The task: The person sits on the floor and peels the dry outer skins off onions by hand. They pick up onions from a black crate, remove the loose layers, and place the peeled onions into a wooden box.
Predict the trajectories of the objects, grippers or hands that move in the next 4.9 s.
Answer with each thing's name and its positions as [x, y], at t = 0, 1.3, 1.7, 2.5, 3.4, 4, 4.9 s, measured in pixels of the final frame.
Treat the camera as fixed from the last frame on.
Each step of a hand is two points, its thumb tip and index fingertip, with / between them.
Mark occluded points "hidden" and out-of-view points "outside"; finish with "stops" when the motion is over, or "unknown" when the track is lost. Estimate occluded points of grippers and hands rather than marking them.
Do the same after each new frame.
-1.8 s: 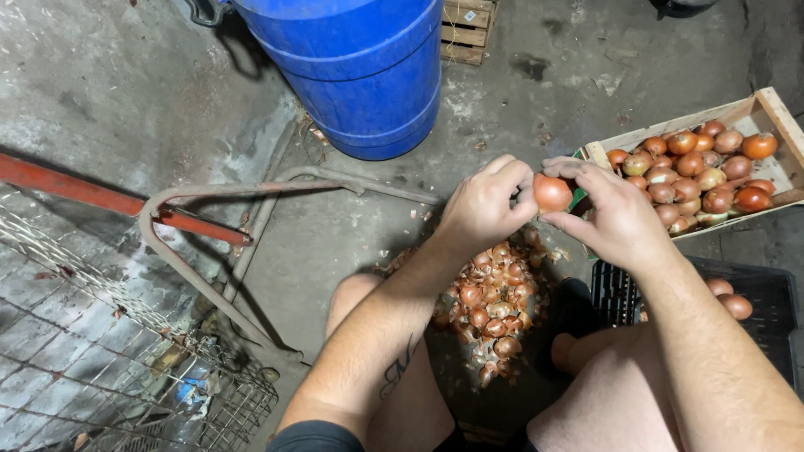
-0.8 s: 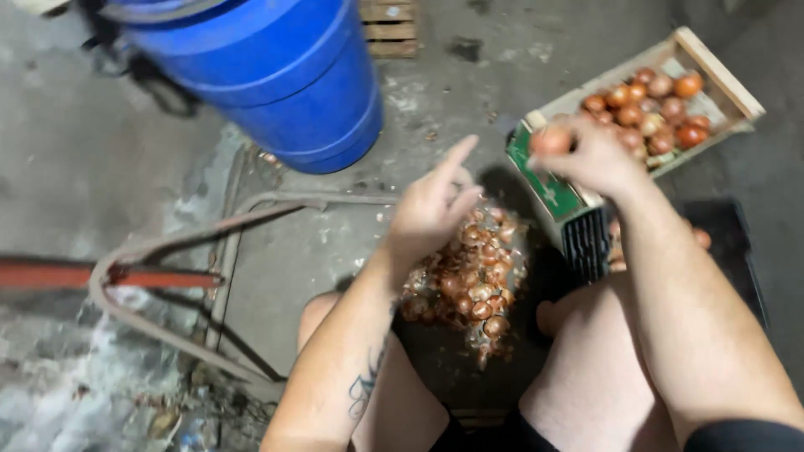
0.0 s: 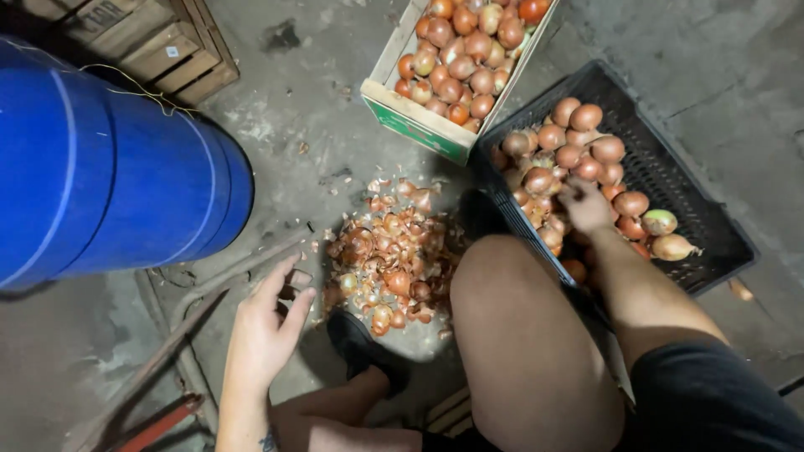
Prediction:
orange onion with pale stem: hidden [184, 302] [183, 317] [202, 299] [268, 275] [236, 305] [246, 277]
left hand: [308, 294]/[300, 260] [212, 321]/[158, 261] [143, 362]/[102, 297] [136, 361]/[148, 363] [143, 350]/[149, 366] [179, 350]/[181, 351] [208, 322]/[222, 314]
right hand: [560, 193]/[564, 180] [188, 302]/[175, 279] [243, 322]/[189, 280] [241, 294]/[229, 246] [253, 269]/[254, 257] [247, 283]/[254, 268] [261, 276]/[247, 241]

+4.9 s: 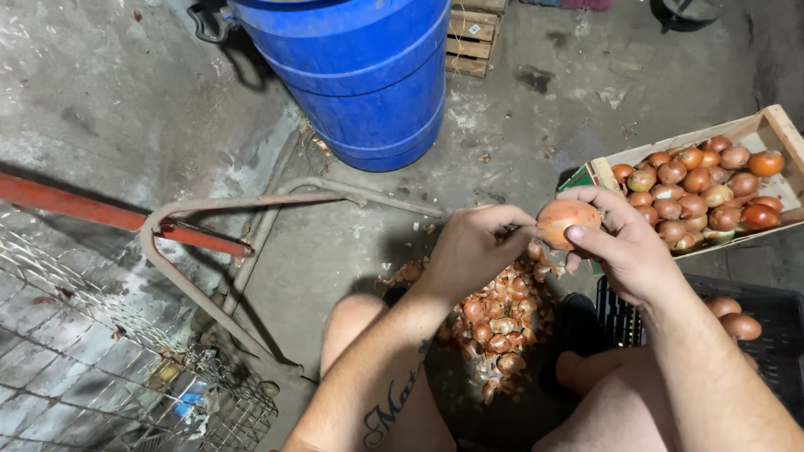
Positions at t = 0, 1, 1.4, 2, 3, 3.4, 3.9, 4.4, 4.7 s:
orange onion with pale stem: [568, 225] [559, 238] [564, 237] [565, 242] [562, 237] [568, 228] [566, 236] stops
left hand: [533, 230]/[537, 233] [508, 225]/[502, 232] [548, 243]/[550, 227] [540, 237]/[541, 234] [494, 220]/[505, 203] [537, 240]/[533, 241] [521, 243]/[518, 250] [534, 236]/[543, 224] [526, 244]/[530, 253]
right hand: [566, 232]/[558, 202] [558, 247]/[557, 218] [569, 239]/[557, 216] [568, 244]/[552, 222] [571, 245]/[556, 214] [573, 243]/[565, 204] [572, 239]/[556, 220] stops

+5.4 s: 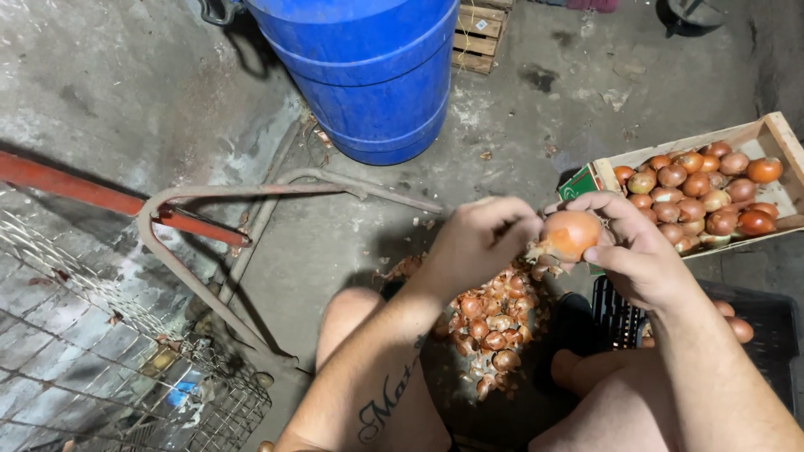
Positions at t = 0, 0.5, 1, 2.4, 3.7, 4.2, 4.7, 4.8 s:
orange onion with pale stem: [570, 235] [563, 237] [557, 247] [579, 215] [577, 211] stops
left hand: [538, 221]/[535, 228] [525, 243]/[520, 251] [517, 230]/[525, 240] [555, 255]/[562, 205] [559, 251]/[561, 212] [560, 246]/[556, 223] [563, 251]/[555, 232] [579, 252]/[549, 242]
right hand: [586, 255]/[573, 209] [563, 263]/[561, 215] [552, 277]/[545, 217] [604, 225]/[577, 190] [604, 215]/[575, 187] [592, 216]/[564, 191] [600, 214]/[570, 190] [599, 215]/[574, 189]

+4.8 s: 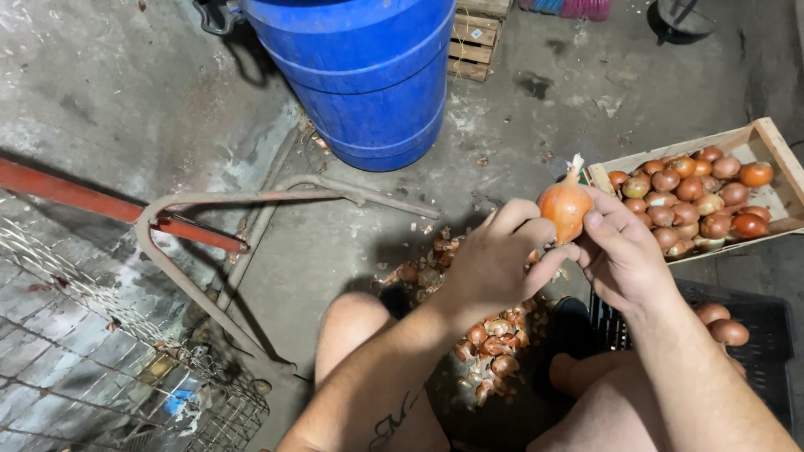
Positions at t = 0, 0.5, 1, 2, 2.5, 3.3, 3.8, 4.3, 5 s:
orange onion with pale stem: [565, 210] [566, 220] [579, 219] [567, 222] [560, 218] [555, 216] [555, 216] [566, 205] [557, 213]
left hand: [570, 254]/[541, 244] [534, 220]/[530, 229] [503, 203]/[499, 220] [539, 230]/[545, 216] [539, 228]/[536, 208] [545, 241]/[549, 210] [545, 235]/[543, 205] [532, 238]/[539, 236] [550, 247]/[551, 194]
right hand: [590, 217]/[566, 193] [564, 250]/[562, 191] [592, 248]/[587, 198] [581, 226]/[552, 203] [577, 224]/[553, 201] [570, 229]/[551, 192] [568, 225]/[544, 204] [587, 210]/[555, 210] [562, 242]/[555, 188]

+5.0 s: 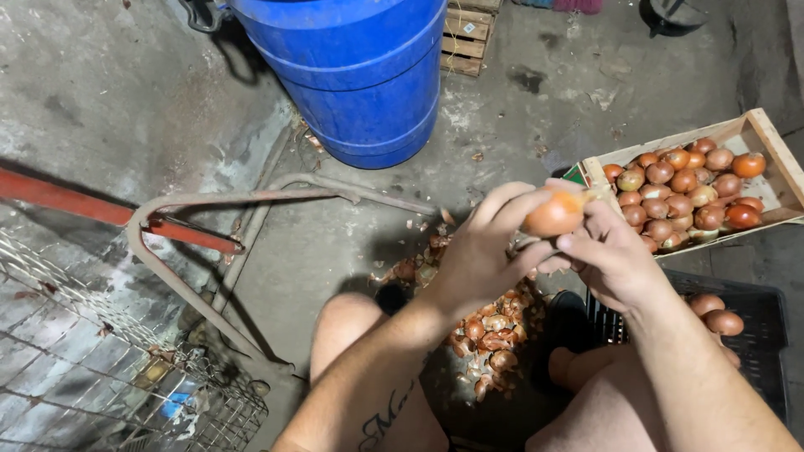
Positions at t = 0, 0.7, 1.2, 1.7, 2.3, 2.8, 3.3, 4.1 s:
orange onion with pale stem: [554, 211] [549, 222] [541, 221] [539, 220] [551, 209] [553, 217] [540, 215] [550, 211]
left hand: [547, 245]/[548, 193] [539, 250]/[540, 215] [530, 250]/[518, 239] [508, 224]/[515, 227] [512, 235]/[513, 241] [542, 249]/[532, 206] [535, 244]/[525, 217] [541, 242]/[527, 209]
right hand: [559, 240]/[551, 186] [551, 255]/[553, 192] [541, 246]/[538, 192] [541, 243]/[538, 192] [564, 229]/[547, 186] [579, 232]/[549, 190] [552, 236]/[542, 187] [574, 224]/[544, 194]

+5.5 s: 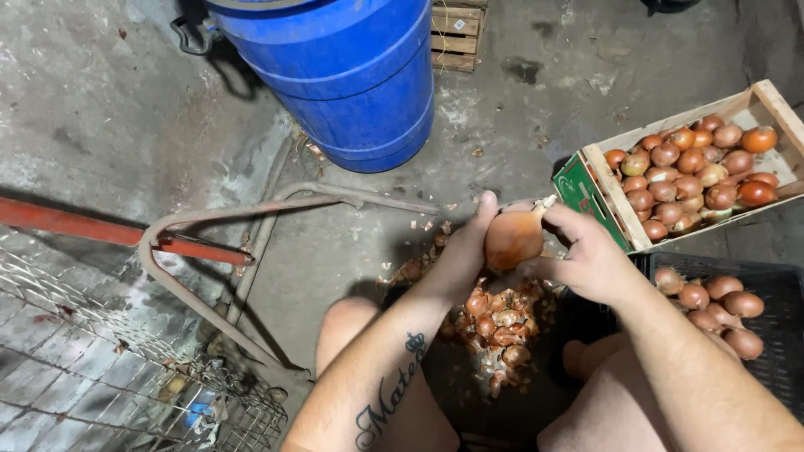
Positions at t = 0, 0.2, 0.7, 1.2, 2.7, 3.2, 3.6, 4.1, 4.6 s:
orange onion with pale stem: [514, 239] [534, 228] [542, 211] [535, 213] outside stops
brown unpeeled onion: hidden hidden hidden hidden hidden hidden hidden [674, 313] [617, 279]
left hand: [514, 185]/[528, 217] [506, 205]/[507, 228] [514, 224]/[519, 196] [514, 230]/[511, 201] [466, 211]/[479, 210] [457, 224]/[463, 232] [497, 232]/[499, 239] [522, 252]/[526, 251] [662, 323]/[661, 244]
right hand: [523, 267]/[522, 222] [538, 251]/[535, 201] [551, 221]/[543, 187] [541, 220]/[533, 190] [661, 151]/[655, 148] outside [704, 314]/[730, 333] [678, 310]/[668, 315] [619, 258]/[604, 266]

